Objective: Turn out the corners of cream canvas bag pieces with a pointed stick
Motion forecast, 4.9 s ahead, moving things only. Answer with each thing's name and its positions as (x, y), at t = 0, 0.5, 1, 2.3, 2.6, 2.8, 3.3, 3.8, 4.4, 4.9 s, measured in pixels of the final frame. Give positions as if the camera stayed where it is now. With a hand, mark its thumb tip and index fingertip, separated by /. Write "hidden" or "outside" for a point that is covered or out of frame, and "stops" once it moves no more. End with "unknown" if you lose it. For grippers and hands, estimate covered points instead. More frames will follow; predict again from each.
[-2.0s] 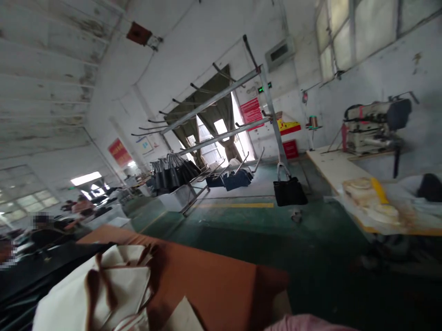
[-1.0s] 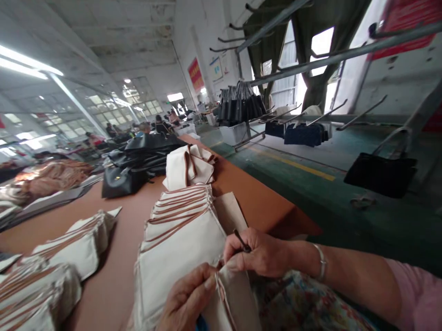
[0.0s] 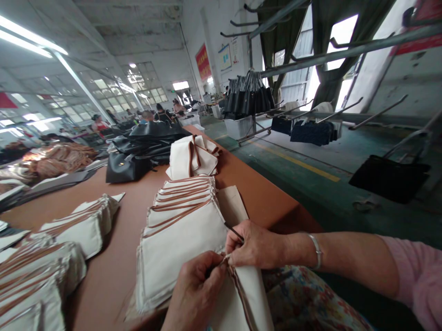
thin dark pointed stick: (236, 234) (257, 273) (248, 235) (256, 228) (235, 255) (254, 224) (256, 232) (251, 252) (249, 224) (247, 236)
cream canvas bag piece with brown trim: (240, 298) (238, 304) (250, 302) (271, 299) (261, 306) (251, 299) (251, 302) (250, 304) (251, 296) (252, 301)
left hand: (229, 264)/(226, 280) (227, 258)/(232, 280) (236, 274)/(231, 297) (236, 288)/(228, 306) (234, 275)/(227, 299) (210, 302)/(213, 307) (238, 300)/(232, 289) (238, 272)/(235, 281) (241, 270)/(240, 284) (238, 264)/(232, 287)
right hand: (233, 266)/(230, 262) (239, 269)/(236, 275) (237, 253)/(242, 268) (254, 243)/(249, 237) (236, 289)/(232, 275) (247, 259)/(245, 258) (245, 261)/(235, 253) (238, 267)/(240, 270) (237, 255)/(241, 261) (236, 273)/(240, 265)

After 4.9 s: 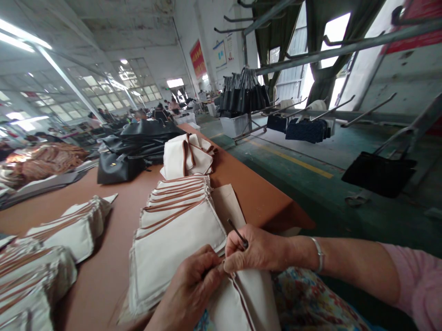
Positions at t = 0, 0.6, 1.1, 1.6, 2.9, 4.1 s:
thin dark pointed stick: (238, 234) (239, 234) (244, 245) (271, 298) (245, 224) (251, 237)
cream canvas bag piece with brown trim: (242, 300) (242, 297) (246, 303) (248, 308) (243, 291) (250, 300)
left hand: (229, 264)/(223, 287) (222, 255)/(220, 278) (235, 268)/(233, 281) (237, 268)/(230, 284) (216, 268)/(223, 260) (225, 269)/(232, 265)
right hand: (226, 273)/(232, 264) (232, 264)/(233, 266) (235, 264)/(233, 266) (253, 279)/(240, 278) (231, 250)/(236, 261) (245, 267)/(245, 268)

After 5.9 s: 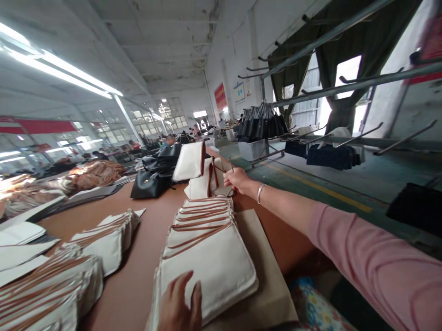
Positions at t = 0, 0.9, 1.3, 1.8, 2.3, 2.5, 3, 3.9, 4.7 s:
thin dark pointed stick: (232, 170) (252, 209) (236, 228) (232, 248) (265, 262) (286, 294) outside (321, 330) (293, 314)
cream canvas bag piece with brown trim: (189, 162) (203, 177) stops
cream canvas bag piece with brown trim: (206, 271) (205, 276) (206, 281) (220, 305) outside outside outside outside outside
left hand: (196, 283)/(192, 274) (222, 251)/(224, 250) (232, 252)/(231, 260) unknown
right hand: (221, 175)/(222, 176) (245, 217)/(241, 216) (236, 235)/(230, 235) (243, 249)/(232, 242) (250, 287)/(234, 280) outside/(260, 318) outside outside outside

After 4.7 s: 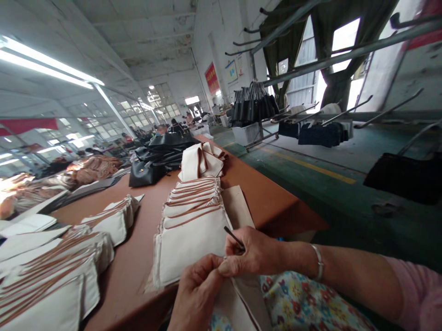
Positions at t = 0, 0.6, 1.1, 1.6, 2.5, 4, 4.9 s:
thin dark pointed stick: (235, 239) (249, 245) (259, 267) (259, 248) (272, 214) (253, 271) (258, 256)
cream canvas bag piece with brown trim: (238, 303) (239, 309) (246, 327) (258, 329) (261, 312) outside outside
left hand: (228, 267)/(227, 279) (226, 270)/(231, 284) (235, 282)/(231, 302) (236, 290)/(230, 308) (223, 308)/(228, 322) (250, 330)/(238, 301) outside/(253, 330)
right hand: (224, 274)/(233, 262) (236, 270)/(233, 271) (246, 285)/(238, 274) (240, 288)/(249, 290) (253, 242)/(258, 248) (244, 299)/(243, 286) (245, 267)/(249, 268)

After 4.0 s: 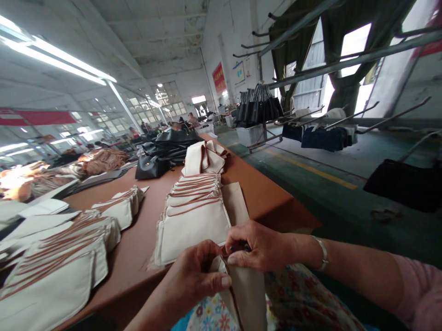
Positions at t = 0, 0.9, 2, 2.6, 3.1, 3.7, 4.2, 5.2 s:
thin dark pointed stick: (240, 246) (245, 233) (244, 237) (256, 302) (238, 227) (239, 227) (244, 236) (254, 228)
cream canvas bag piece with brown trim: (243, 294) (246, 291) (252, 295) (256, 308) (249, 292) (248, 291) (249, 293) (252, 289)
left hand: (233, 282)/(226, 267) (237, 291)/(235, 283) (243, 284)/(236, 289) (254, 293)/(250, 293) (236, 265)/(235, 271) (235, 260)/(232, 271) (236, 260)/(229, 276) (238, 257)/(239, 275)
right hand: (231, 265)/(231, 256) (234, 240)/(237, 243) (246, 257)/(242, 261) (241, 276)/(246, 278) (234, 252)/(238, 252) (232, 251)/(236, 254) (240, 257)/(237, 257) (243, 245)/(248, 253)

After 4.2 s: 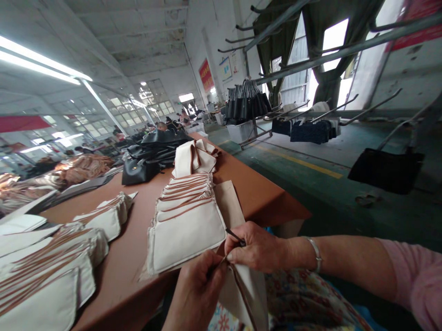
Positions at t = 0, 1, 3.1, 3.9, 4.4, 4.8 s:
thin dark pointed stick: (236, 237) (246, 228) (204, 155) (191, 196) (189, 203) (212, 221)
cream canvas bag piece with brown trim: (244, 294) (247, 290) (180, 149) (190, 155) stops
cream canvas bag piece with brown trim: (188, 236) (188, 236) (188, 236) (189, 235) (198, 252) (212, 277)
left hand: (229, 263)/(223, 280) (231, 261)/(232, 278) (186, 236)/(185, 229) (207, 213)/(211, 208) unknown
right hand: (233, 259)/(230, 260) (235, 248)/(241, 254) (199, 159)/(201, 160) (198, 204)/(195, 205) (192, 206)/(192, 206) (204, 249)/(189, 249)

